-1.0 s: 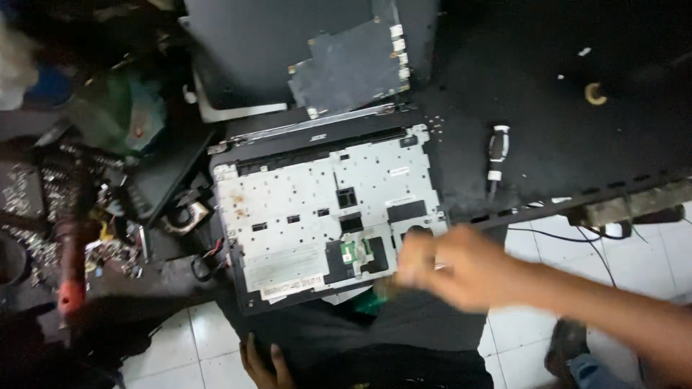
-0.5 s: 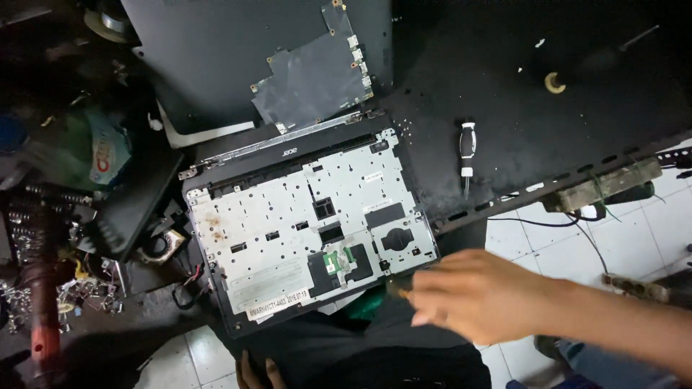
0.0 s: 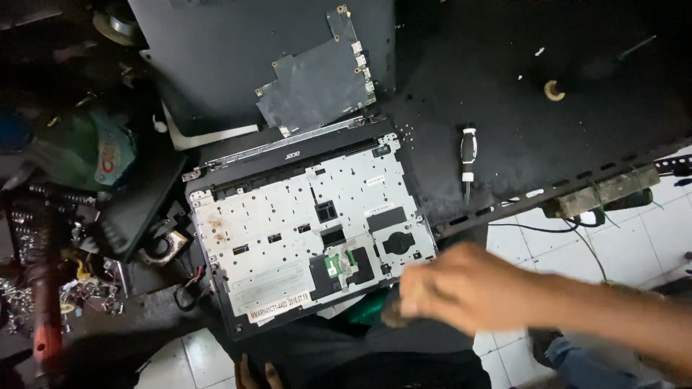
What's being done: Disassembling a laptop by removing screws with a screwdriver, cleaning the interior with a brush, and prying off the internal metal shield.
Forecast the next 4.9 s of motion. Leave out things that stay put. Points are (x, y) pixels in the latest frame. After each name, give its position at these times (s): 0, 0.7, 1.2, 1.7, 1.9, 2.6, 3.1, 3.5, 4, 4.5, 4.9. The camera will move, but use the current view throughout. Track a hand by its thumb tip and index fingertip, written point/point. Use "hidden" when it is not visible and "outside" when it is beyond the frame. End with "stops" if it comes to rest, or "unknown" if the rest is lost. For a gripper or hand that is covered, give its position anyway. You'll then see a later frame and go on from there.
small wooden-handled brush: (404, 307) (356, 156) (263, 207) (196, 199) (228, 229) (342, 332) (409, 292) (405, 281) (432, 279) (423, 299) (517, 237)
perforated silver metal shield plate: (311, 233) (311, 233) (311, 233) (311, 233) (311, 233) (311, 233) (311, 233) (314, 231) (306, 236) (316, 240) (296, 248)
left hand: (268, 358)/(244, 352) (272, 362)/(248, 357) (267, 362)/(247, 354) (267, 364)/(246, 356) (266, 365)/(244, 355) (266, 363)/(245, 355) (269, 363)/(246, 357) (271, 362)/(247, 357) (270, 373)/(269, 372) (273, 286)/(294, 277) (224, 311)/(252, 273)
right hand: (411, 294)/(412, 296) (353, 151)/(358, 158) (261, 208)/(268, 215) (192, 202)/(201, 208) (195, 258)/(188, 275) (338, 351)/(348, 349) (367, 303)/(363, 282) (367, 300)/(368, 286) (366, 294)/(374, 274) (363, 315)/(369, 296) (503, 219)/(498, 231)

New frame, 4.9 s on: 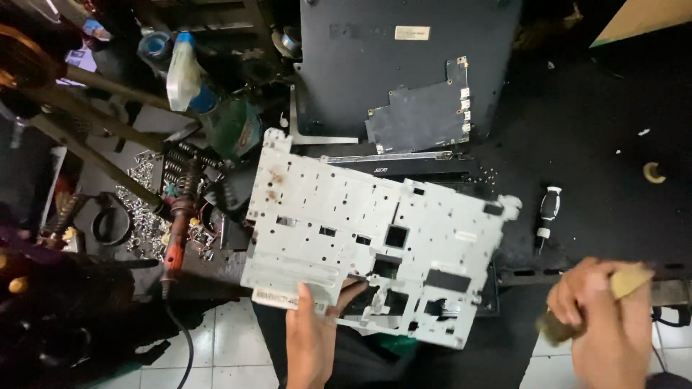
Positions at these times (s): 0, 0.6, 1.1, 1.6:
small wooden-handled brush: (595, 301) (463, 254) (380, 268) (386, 360)
perforated silver metal shield plate: (373, 246) (421, 287) (419, 286) (380, 254)
left hand: (302, 279)/(327, 257) (366, 296)/(390, 306) (357, 298)/(380, 313) (328, 312)/(316, 304)
right hand: (582, 280)/(574, 290) (433, 249)/(433, 240) (373, 260)/(378, 278) (388, 365)/(388, 354)

